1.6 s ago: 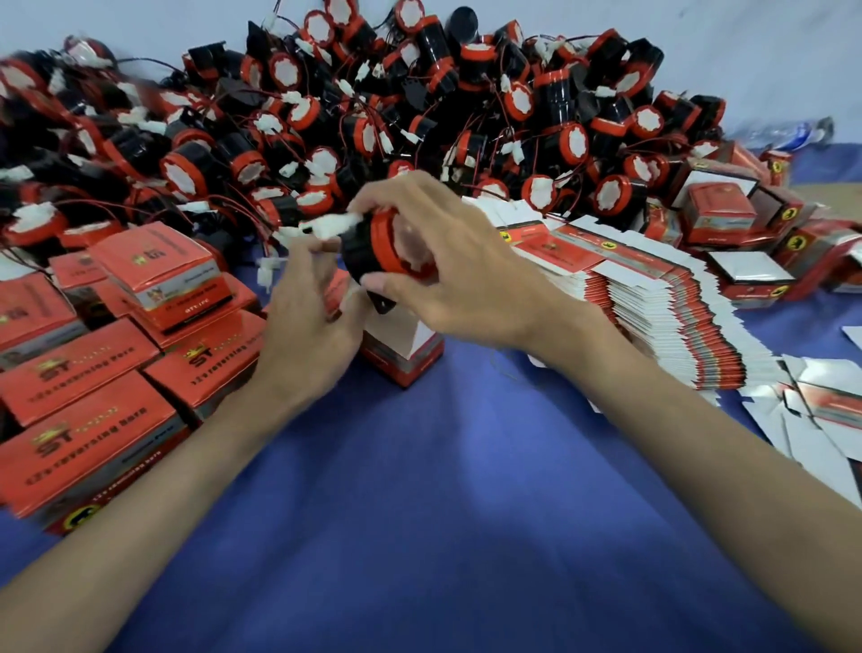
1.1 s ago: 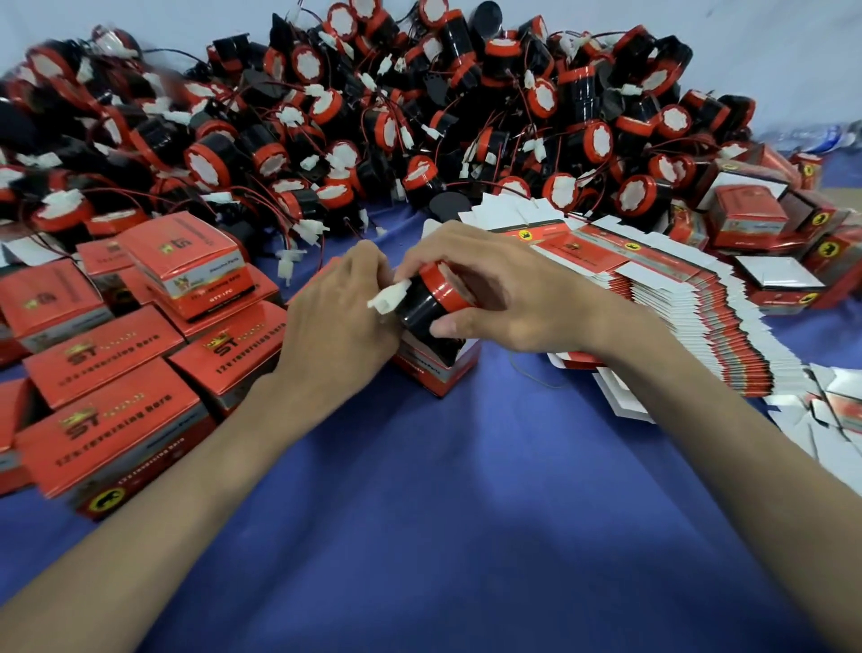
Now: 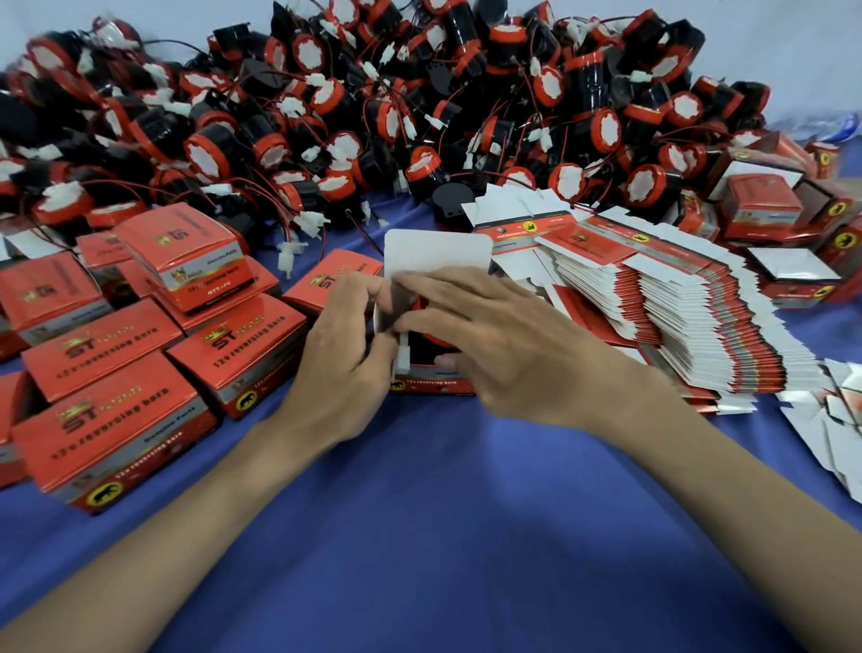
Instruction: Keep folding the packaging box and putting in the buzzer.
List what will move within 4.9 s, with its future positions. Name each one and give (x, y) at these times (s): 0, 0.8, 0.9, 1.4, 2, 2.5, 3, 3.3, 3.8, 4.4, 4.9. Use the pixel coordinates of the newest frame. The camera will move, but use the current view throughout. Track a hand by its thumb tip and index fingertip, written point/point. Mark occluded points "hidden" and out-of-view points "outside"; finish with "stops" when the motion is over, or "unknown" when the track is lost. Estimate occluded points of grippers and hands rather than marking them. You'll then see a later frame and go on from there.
black and red buzzer: (426, 337) (419, 369) (420, 369) (427, 371) hidden hidden hidden hidden hidden hidden hidden
red cardboard packaging box: (434, 353) (436, 335) (435, 339) (433, 341) (433, 339) (436, 343) (437, 353) (440, 354) (440, 363) stops
left hand: (389, 321)/(391, 316) (385, 319)/(390, 320) (387, 315)/(392, 323) (388, 310)/(395, 320) (388, 314)/(395, 319) (391, 316)/(397, 323) (425, 328)/(461, 316) (427, 335)/(405, 270) (420, 316)/(421, 317) (424, 345)/(429, 290) (427, 364)/(428, 315)
right hand: (433, 359)/(401, 317) (394, 359)/(400, 346) (403, 352)/(400, 345) (404, 341)/(400, 340) (406, 337)/(415, 343) (408, 342)/(405, 354) (463, 311)/(453, 286) (454, 304)/(484, 256) (475, 281)/(441, 288) (460, 336)/(465, 297) (469, 349)/(454, 309)

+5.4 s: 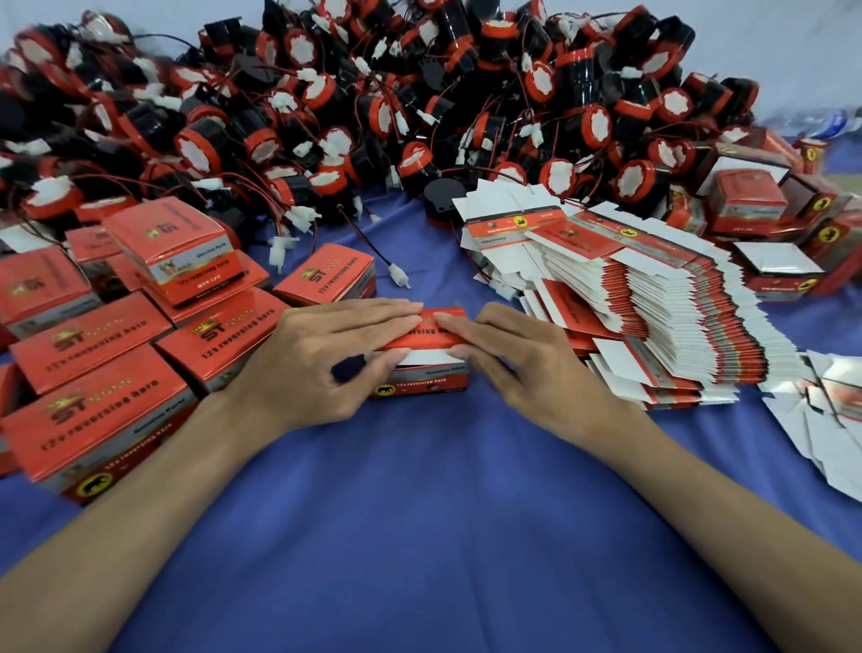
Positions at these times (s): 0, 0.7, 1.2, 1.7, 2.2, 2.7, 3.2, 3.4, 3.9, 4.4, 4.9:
red cardboard packaging box: (423, 354) (415, 356) (416, 353) (424, 353) (431, 346) (410, 338) (367, 299) (378, 300) (333, 314) stops
red cardboard packaging box: hidden hidden hidden hidden (580, 235) (580, 235) (558, 249) (539, 232) (377, 279) (457, 255) (419, 265)
left hand: (401, 341)/(409, 308) (411, 350)/(417, 308) (412, 357)/(417, 311) (413, 353)/(422, 318) (423, 352)/(435, 309) (420, 336)/(427, 308) (380, 300)/(381, 275) (386, 300)/(381, 287) (442, 333)/(354, 258) (382, 296)/(349, 254) (396, 340)/(409, 249)
right hand: (455, 340)/(442, 304) (450, 337)/(438, 306) (448, 337)/(437, 315) (446, 351)/(432, 323) (452, 347)/(437, 330) (494, 283)/(498, 259) (558, 288)/(564, 280) (529, 255)/(508, 251) (454, 308)/(436, 296) (493, 238)/(582, 176) (377, 358)/(418, 238)

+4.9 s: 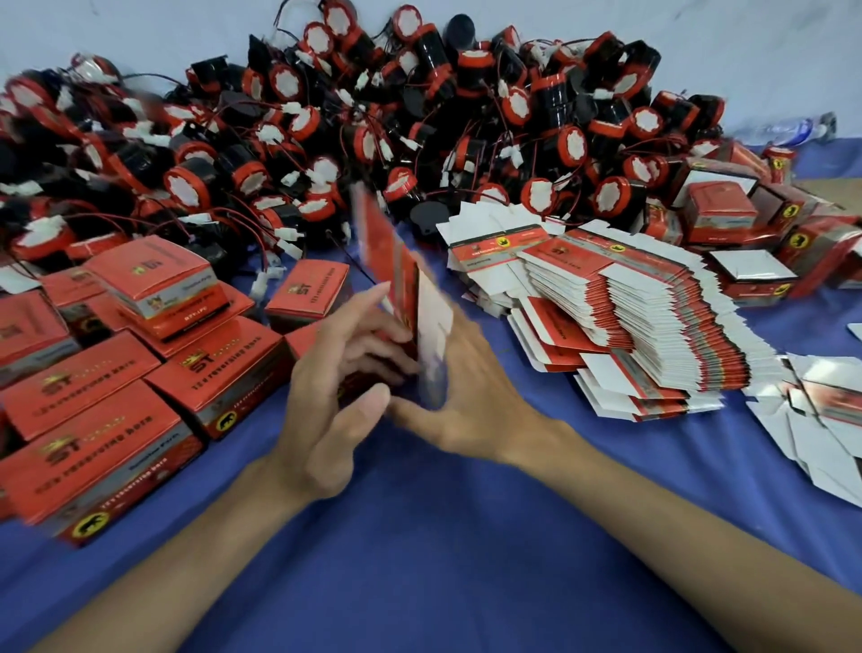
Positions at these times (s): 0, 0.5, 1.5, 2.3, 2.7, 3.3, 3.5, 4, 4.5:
red cardboard packaging box: (404, 294) (375, 311) (423, 319) (425, 349) (426, 373) (414, 346) (401, 347) (394, 356) (391, 358)
left hand: (386, 365)/(394, 277) (416, 357)/(340, 254) (373, 347)/(406, 283) unknown
right hand: (369, 382)/(404, 263) (392, 378)/(378, 310) (453, 354)/(423, 254) unknown

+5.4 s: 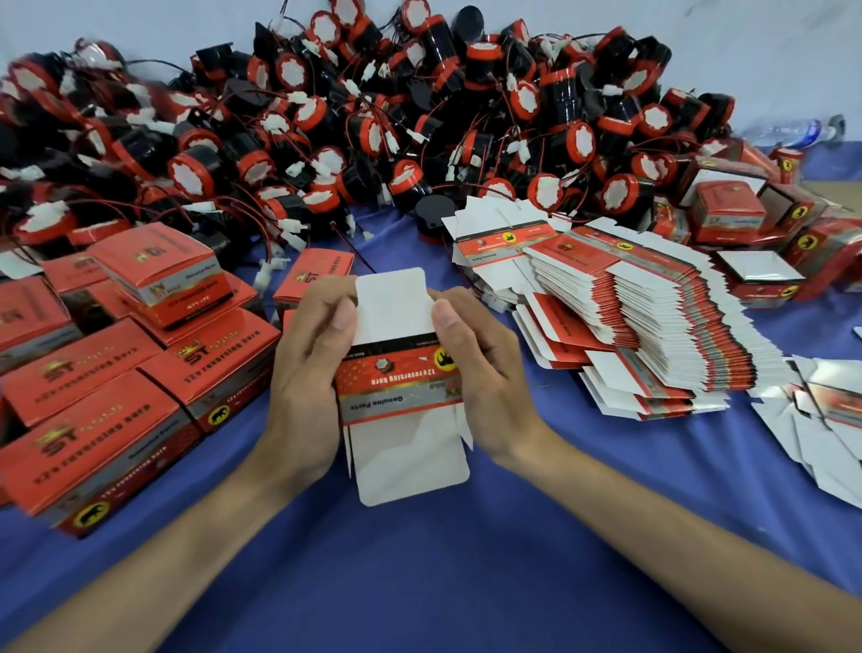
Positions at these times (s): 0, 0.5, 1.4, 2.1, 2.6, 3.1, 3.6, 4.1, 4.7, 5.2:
red cardboard packaging box: (399, 377) (406, 377) (383, 346) (405, 356) (382, 351) (385, 363) (394, 363) (407, 347) (427, 400) (356, 397)
left hand: (362, 298)/(388, 305) (386, 317)/(398, 315) (358, 319)/(365, 335) (409, 357)/(415, 356) (362, 322)/(371, 362) (372, 348)/(356, 310) (390, 359)/(366, 306) (402, 321)/(406, 316) (418, 415)/(427, 366) (375, 349)/(379, 329)
right hand: (432, 305)/(404, 333) (433, 307)/(421, 281) (403, 319)/(391, 258) (412, 335)/(401, 299) (426, 313)/(388, 343) (406, 366)/(403, 307) (402, 366)/(404, 304) (461, 296)/(415, 274) (428, 348)/(388, 318) (339, 468)/(369, 280)

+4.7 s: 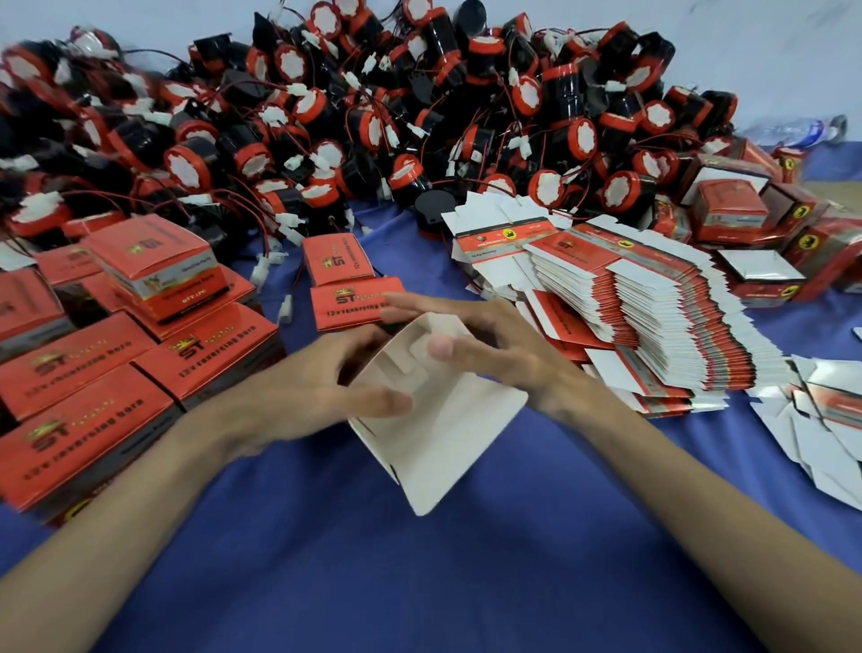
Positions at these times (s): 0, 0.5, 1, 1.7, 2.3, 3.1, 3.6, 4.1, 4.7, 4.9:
red cardboard packaging box: (424, 397) (353, 394) (377, 357) (369, 334) (377, 325) (352, 328) (355, 321) (349, 336) stops
black and red buzzer: (434, 209) (434, 209) (434, 209) (423, 206) (460, 280) (437, 313) (412, 301) (398, 314) (320, 310) (400, 391)
left hand: (415, 412)/(425, 363) (372, 345)/(377, 325) (372, 323)/(384, 296) (377, 361)/(367, 329) (424, 350)/(389, 304) (381, 361)/(364, 283) (406, 368)/(386, 311) (436, 391)/(384, 267) (338, 316)/(304, 253) (430, 417)/(420, 327)
right hand: (426, 345)/(386, 314) (334, 465)/(367, 275) (408, 238)/(407, 254) (383, 235)/(388, 196) (473, 301)/(448, 259) (465, 349)/(441, 304) (433, 353)/(412, 336) (426, 360)/(408, 315) (438, 337)/(452, 355) (461, 319)/(463, 322)

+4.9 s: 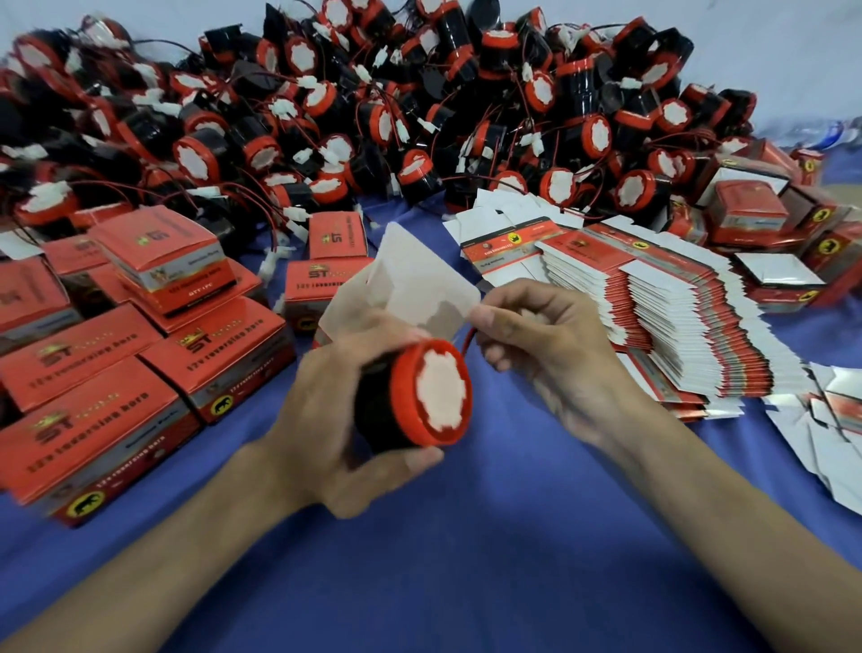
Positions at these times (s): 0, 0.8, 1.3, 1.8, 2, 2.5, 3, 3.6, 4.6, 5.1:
red cardboard packaging box: (397, 310) (397, 310) (367, 329) (407, 321) (410, 315) (399, 309) (400, 314) (404, 307) stops
black and red buzzer: (415, 394) (428, 369) (413, 279) (412, 274) (418, 272) (412, 278) (419, 270) (414, 304) (418, 308) (424, 309)
left hand: (440, 419)/(431, 326) (449, 398)/(397, 318) (355, 300)/(337, 248) (411, 327)/(366, 288) (416, 328)/(369, 289) (403, 330)/(366, 293) (417, 328)/(363, 294) (415, 340)/(372, 304) stops
right hand: (473, 318)/(475, 321) (397, 394)/(394, 307) (392, 275)/(377, 218) (372, 285)/(377, 227) (381, 302)/(385, 246) (387, 309)/(392, 248) (367, 267)/(429, 232) (390, 305)/(409, 268) (396, 309)/(413, 286) (406, 311)/(416, 280)

